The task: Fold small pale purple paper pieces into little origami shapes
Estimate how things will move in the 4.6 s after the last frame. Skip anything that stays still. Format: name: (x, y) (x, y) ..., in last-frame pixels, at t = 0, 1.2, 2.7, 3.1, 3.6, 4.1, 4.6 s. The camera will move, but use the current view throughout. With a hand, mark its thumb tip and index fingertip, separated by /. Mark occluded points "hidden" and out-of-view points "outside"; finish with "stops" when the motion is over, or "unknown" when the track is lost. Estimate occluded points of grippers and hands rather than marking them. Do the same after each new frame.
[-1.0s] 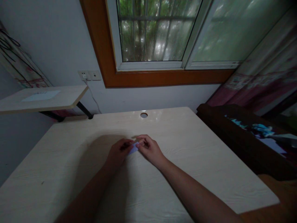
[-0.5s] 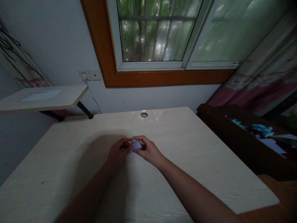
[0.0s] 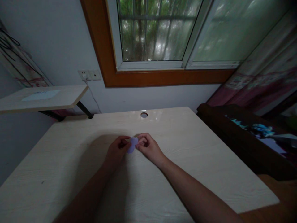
left hand: (131, 144)/(129, 139) (132, 147)/(131, 139) (132, 147)/(131, 146) (131, 145)/(131, 147) (128, 143)/(128, 146) (131, 145)/(130, 146) (132, 147)/(131, 148)
right hand: (136, 146)/(138, 138) (137, 148)/(139, 140) (139, 144)/(138, 145) (139, 144)/(138, 145) (141, 141)/(140, 143) (140, 142)/(139, 144) (137, 146)/(135, 147)

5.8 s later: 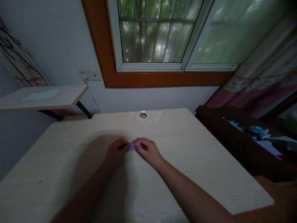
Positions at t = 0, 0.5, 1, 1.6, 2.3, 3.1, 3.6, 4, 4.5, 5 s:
small pale purple paper: (132, 147) (133, 147) (133, 144) (134, 147) (133, 146) (133, 145) (133, 144) (132, 142) (135, 141) (133, 144)
left hand: (129, 146)/(129, 147) (129, 145)/(129, 148) (127, 142)/(127, 140) (130, 147)/(130, 149) (128, 145)/(129, 148) (129, 145)/(130, 147) (128, 145)/(129, 147) (127, 143)/(126, 145) (121, 139)/(121, 141) (131, 148)/(131, 137)
right hand: (136, 145)/(134, 146) (137, 143)/(136, 145) (140, 142)/(138, 144) (135, 147)/(134, 148) (138, 143)/(136, 145) (137, 144)/(136, 145) (140, 142)/(138, 143) (139, 142)/(137, 140) (143, 138)/(142, 142) (139, 140)/(138, 143)

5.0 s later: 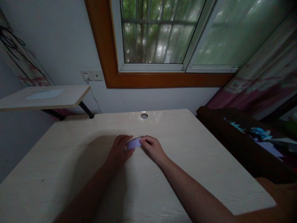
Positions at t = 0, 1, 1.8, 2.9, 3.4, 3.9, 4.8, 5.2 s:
left hand: (133, 148)/(133, 137) (132, 146)/(132, 138) (133, 148)/(133, 139) (133, 147)/(133, 145) (132, 147)/(132, 149) (131, 146)/(130, 148) (125, 140)/(126, 139) (134, 150)/(134, 140)
right hand: (141, 140)/(139, 143) (136, 146)/(137, 146) (136, 146)/(137, 146) (138, 144)/(136, 145) (136, 147)/(135, 148) (141, 143)/(139, 144) (143, 138)/(142, 142) (140, 141)/(140, 147)

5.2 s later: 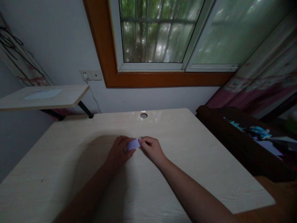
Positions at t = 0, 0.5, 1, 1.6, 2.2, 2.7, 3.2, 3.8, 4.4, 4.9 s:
left hand: (134, 150)/(134, 140) (132, 147)/(132, 139) (131, 145)/(131, 140) (129, 142)/(130, 141) (124, 140)/(126, 134) (125, 145)/(127, 145) (129, 143)/(122, 132) (130, 144)/(130, 138) (130, 144)/(130, 143) (130, 145)/(130, 144)
right hand: (140, 141)/(140, 147) (136, 146)/(137, 145) (136, 144)/(136, 144) (137, 145)/(138, 148) (140, 143)/(133, 142) (138, 143)/(137, 144) (139, 143)/(140, 132) (137, 146)/(136, 136) (138, 143)/(136, 140) (137, 145)/(134, 144)

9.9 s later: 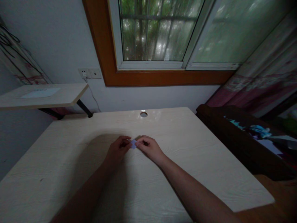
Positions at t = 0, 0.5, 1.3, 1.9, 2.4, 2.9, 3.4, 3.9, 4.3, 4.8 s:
left hand: (131, 145)/(130, 139) (132, 145)/(133, 146) (131, 144)/(130, 141) (132, 146)/(131, 139) (133, 149)/(132, 140) (130, 144)/(128, 137) (131, 144)/(131, 144) (131, 145)/(132, 147) stops

